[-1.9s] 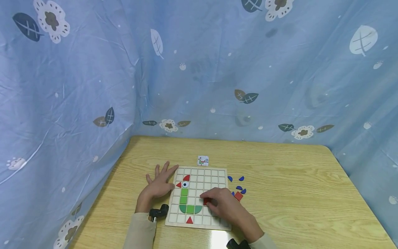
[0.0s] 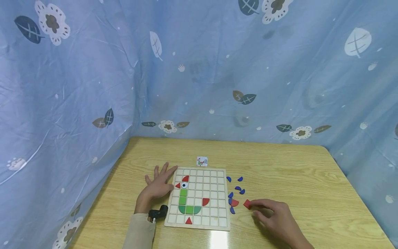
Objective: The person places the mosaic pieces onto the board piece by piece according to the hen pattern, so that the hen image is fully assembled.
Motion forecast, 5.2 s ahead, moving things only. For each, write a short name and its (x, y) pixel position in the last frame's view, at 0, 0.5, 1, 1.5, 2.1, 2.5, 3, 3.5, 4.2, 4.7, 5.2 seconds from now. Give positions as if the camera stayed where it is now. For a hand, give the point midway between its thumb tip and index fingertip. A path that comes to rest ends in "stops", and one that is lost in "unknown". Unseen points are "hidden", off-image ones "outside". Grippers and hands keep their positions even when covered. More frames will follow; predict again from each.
red square tile: (248, 204) (248, 204) (248, 205) (246, 205) (234, 201) (224, 199) (208, 199) (199, 201) stops
right hand: (253, 211) (252, 207) (249, 207) (247, 206) (237, 204) (226, 200) (209, 201) (199, 202) (196, 203) (197, 201) (215, 200)

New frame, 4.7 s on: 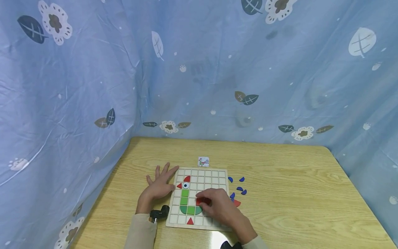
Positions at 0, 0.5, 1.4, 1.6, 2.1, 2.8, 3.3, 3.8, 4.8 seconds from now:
red quarter-circle tile: (237, 203) (240, 205) (246, 209) (249, 212) (249, 212) (250, 214) (250, 214) (246, 209) (210, 198)
right hand: (198, 202) (217, 201) (244, 213) (248, 214) (247, 211) (249, 214) (250, 215) (246, 211) (210, 199)

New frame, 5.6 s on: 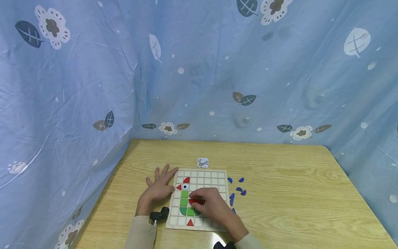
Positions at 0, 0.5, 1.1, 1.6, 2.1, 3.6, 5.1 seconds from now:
blue semicircle tile: (243, 193) (243, 193) (243, 193) (243, 193) (243, 193) (243, 193) (208, 196)
right hand: (190, 203) (188, 203) (188, 203) (194, 203) (223, 205) (243, 195) (207, 197)

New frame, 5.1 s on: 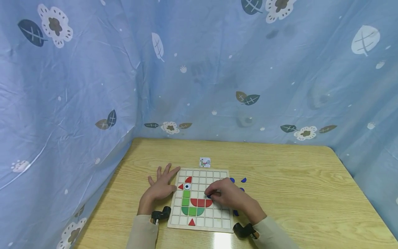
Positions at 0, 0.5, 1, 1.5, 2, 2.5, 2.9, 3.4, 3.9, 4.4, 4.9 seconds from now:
blue semicircle tile: (242, 190) (242, 190) (242, 190) (242, 190) (242, 190) (242, 190) (241, 190) (248, 196) (249, 198) (245, 199) (249, 203)
right hand: (209, 197) (207, 198) (207, 199) (207, 198) (227, 190) (244, 198) (244, 195) (250, 200) (253, 203) (245, 198) (248, 203)

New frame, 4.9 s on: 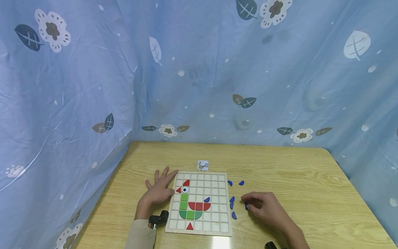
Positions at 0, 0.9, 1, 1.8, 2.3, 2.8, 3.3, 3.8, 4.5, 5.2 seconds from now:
blue semicircle tile: (246, 205) (249, 211) (250, 212) (250, 212) (241, 203) (222, 191) (214, 193) stops
right hand: (246, 205) (248, 210) (250, 212) (249, 214) (240, 205) (222, 193) (214, 193) (212, 193) (228, 185) (241, 189)

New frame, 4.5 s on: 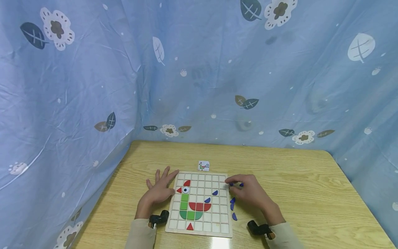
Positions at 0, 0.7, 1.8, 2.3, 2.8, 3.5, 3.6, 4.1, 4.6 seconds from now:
blue semicircle tile: (242, 185) (243, 189) (218, 200) stops
blue semicircle tile: (233, 201) (233, 201) hidden hidden hidden (244, 207) stops
right hand: (229, 187) (242, 190) (216, 202) (213, 204) (219, 201) (245, 209) (248, 210) (245, 209) (244, 210)

